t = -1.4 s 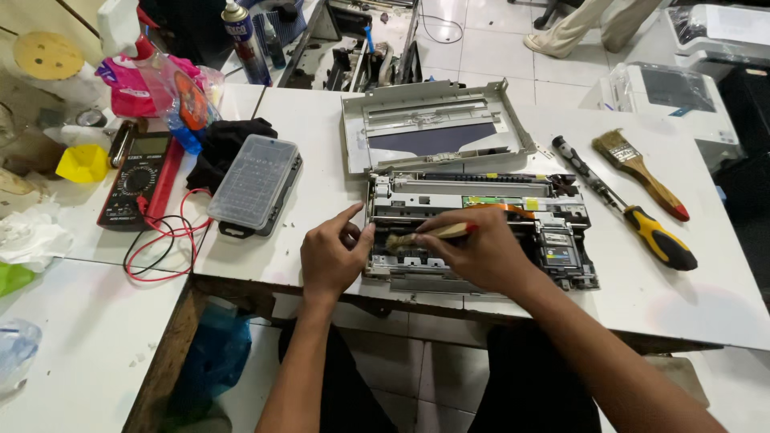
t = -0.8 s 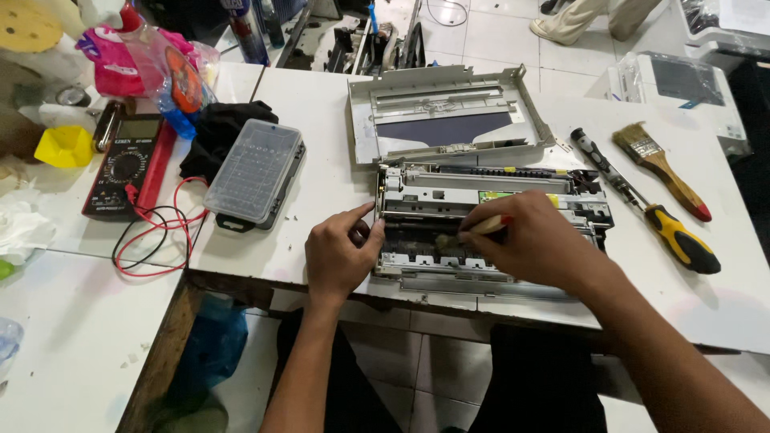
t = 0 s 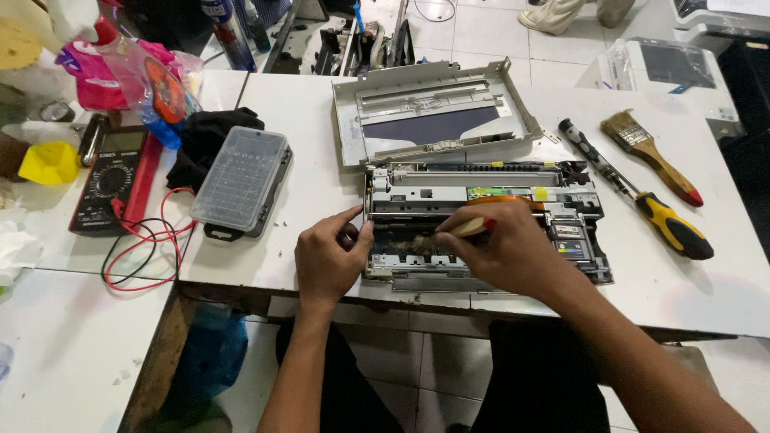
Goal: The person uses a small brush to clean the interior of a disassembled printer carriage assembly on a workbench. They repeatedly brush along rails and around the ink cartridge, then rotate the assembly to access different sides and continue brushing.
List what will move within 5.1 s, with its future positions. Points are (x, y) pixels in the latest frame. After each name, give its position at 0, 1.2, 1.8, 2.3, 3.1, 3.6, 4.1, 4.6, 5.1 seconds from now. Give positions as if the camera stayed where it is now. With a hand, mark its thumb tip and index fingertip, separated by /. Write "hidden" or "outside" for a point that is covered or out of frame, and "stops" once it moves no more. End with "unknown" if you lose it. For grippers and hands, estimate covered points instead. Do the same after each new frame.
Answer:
small wooden brush with red tip: (457, 230) (443, 225) (521, 216) (533, 215) (519, 222) (483, 219) (444, 226) (457, 222) (433, 225)
left hand: (367, 221)/(361, 208) (360, 222)/(360, 212) (364, 225)/(367, 212) (391, 254)/(388, 256) (390, 253)/(384, 257) (386, 254)/(383, 251) (382, 252)/(380, 256) (382, 256)/(380, 258) (363, 251)/(369, 246)
right hand: (439, 237)/(436, 236) (423, 231)/(417, 229) (498, 215)/(496, 217) (507, 219)/(511, 221) (490, 228)/(490, 229) (464, 229)/(463, 221) (429, 226)/(425, 221) (439, 228)/(439, 226) (417, 227)/(413, 224)

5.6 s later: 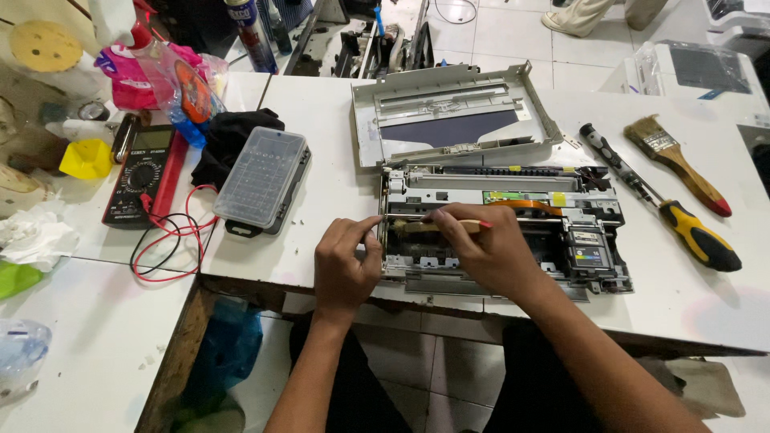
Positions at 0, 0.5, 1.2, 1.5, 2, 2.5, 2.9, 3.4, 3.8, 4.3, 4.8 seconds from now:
small wooden brush with red tip: (440, 226) (454, 219) (446, 229) (442, 232) (440, 240) (449, 238) (470, 229) (509, 229) (493, 235) (523, 230) (562, 238)
left hand: (368, 229)/(381, 218) (369, 231)/(382, 222) (365, 224)/(377, 220) (360, 223)/(374, 218) (366, 225)/(375, 217) (380, 243)/(387, 225) (395, 260)/(398, 256) (403, 262)/(402, 251) (401, 265)/(406, 253) (402, 264)/(400, 256) (385, 257)/(388, 255)
right hand: (437, 208)/(431, 234) (443, 201)/(449, 225) (434, 220)/(430, 231) (435, 219)/(427, 237) (432, 220)/(426, 251) (438, 222)/(443, 252) (460, 209)/(460, 237) (504, 210)/(490, 228) (490, 218)/(478, 239) (521, 210)/(521, 224) (557, 209)/(580, 249)

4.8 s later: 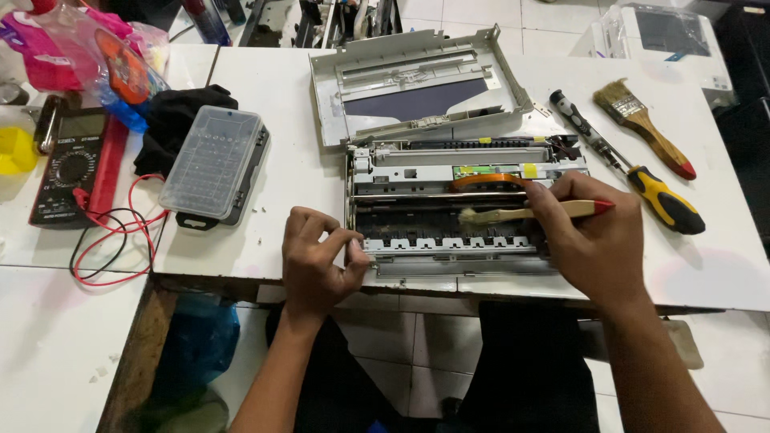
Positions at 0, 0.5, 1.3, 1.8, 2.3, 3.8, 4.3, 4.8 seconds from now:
small wooden brush with red tip: (534, 213) (587, 286) (470, 296) (442, 301) (465, 303) (426, 327) (423, 327) (421, 321)
left hand: (352, 243)/(357, 240) (349, 240)/(351, 249) (372, 254)/(355, 256) (360, 255)/(353, 252) (360, 255)/(357, 252) (354, 249)/(338, 266) (355, 269)/(346, 275) (354, 267)/(343, 276)
right hand: (528, 183)/(552, 223) (584, 264)/(587, 291) (473, 298)/(466, 291) (433, 288)/(435, 309) (447, 292)/(459, 311) (422, 339)/(425, 345) (392, 323)/(416, 316) (408, 309)/(409, 317)

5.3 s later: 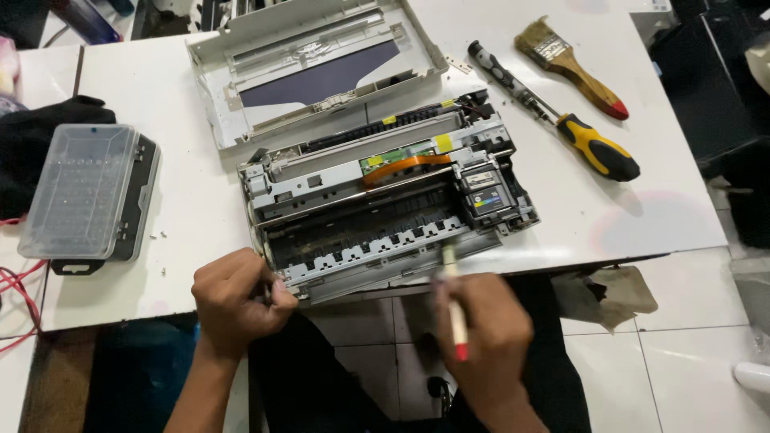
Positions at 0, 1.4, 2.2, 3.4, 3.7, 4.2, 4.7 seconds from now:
small wooden brush with red tip: (455, 301) (442, 309) (535, 273) (591, 286) (540, 304) (545, 292) (551, 310)
left hand: (272, 283)/(261, 296) (278, 271)/(263, 287) (273, 273)/(260, 292) (322, 281)/(270, 288) stops
right hand: (444, 288)/(441, 294) (434, 304)/(434, 314) (540, 273)/(535, 273) (600, 289)/(599, 279) (547, 302)/(543, 306) (548, 296)/(543, 292) (555, 311)/(548, 306)

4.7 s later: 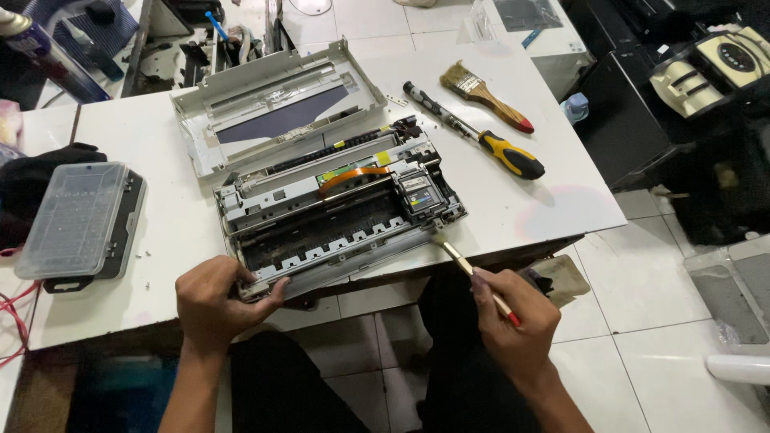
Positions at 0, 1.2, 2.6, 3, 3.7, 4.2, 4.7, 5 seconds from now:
small wooden brush with red tip: (476, 279) (456, 196) (449, 164) (445, 170) (367, 207) (362, 215) (483, 196) (484, 200)
ink cartridge holder: (419, 194) (425, 191) (419, 185) (417, 185) (353, 209) (351, 217) (356, 223) (357, 217)
left hand: (287, 279)/(244, 287) (276, 269)/(254, 273) (261, 274)/(252, 280) (262, 272)/(253, 275) (258, 271)/(252, 279) (254, 274)/(248, 282) (346, 235)/(317, 228) (380, 223)/(340, 231)
right hand: (479, 279)/(474, 276) (405, 199)/(452, 165) (416, 180)/(442, 178) (405, 184)/(437, 175) (334, 225)/(370, 208) (322, 234)/(368, 222) (464, 196)/(470, 213) (455, 203)/(454, 212)

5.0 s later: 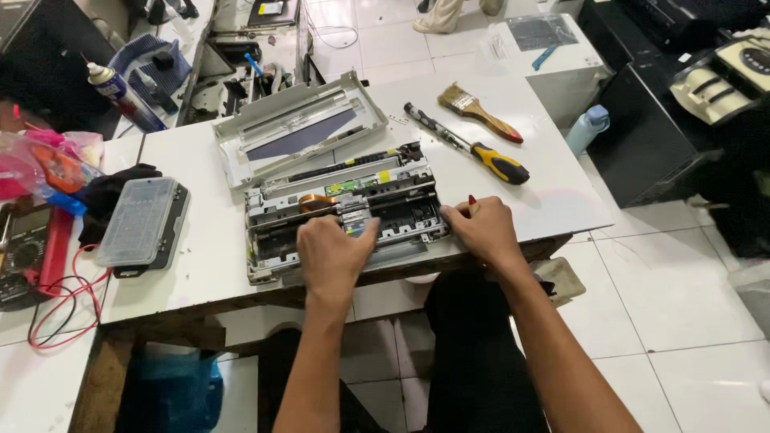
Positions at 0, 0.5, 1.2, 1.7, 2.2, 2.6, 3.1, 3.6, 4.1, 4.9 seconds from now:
small wooden brush with red tip: (473, 206) (461, 211) (453, 212) (445, 205) (434, 193) (432, 194) (436, 186) (457, 180) (433, 170) (453, 182)
printer carriage assembly: (344, 213) (339, 216) (334, 213) (329, 216) (328, 218) (323, 214) (332, 212) (334, 217) (336, 219) (334, 208)
ink cartridge holder: (355, 220) (416, 206) (407, 209) (401, 209) (344, 220) (315, 220) (280, 240) (239, 264) stops
left hand: (376, 225)/(343, 233) (424, 215)/(388, 204) (415, 213)/(375, 198) (413, 216)/(372, 197) (361, 225)/(326, 211) (333, 221)/(300, 208) (279, 241)/(247, 229) (260, 254)/(213, 222) (256, 219)/(232, 217) (208, 217)/(221, 207)
right hand: (446, 208)/(447, 217) (436, 213)/(439, 224) (428, 218)/(434, 222) (426, 212)/(427, 210) (419, 196)/(422, 206) (419, 194)/(420, 201) (423, 189)/(425, 192) (418, 189)/(431, 184) (408, 171)/(430, 203) (413, 170)/(429, 148)

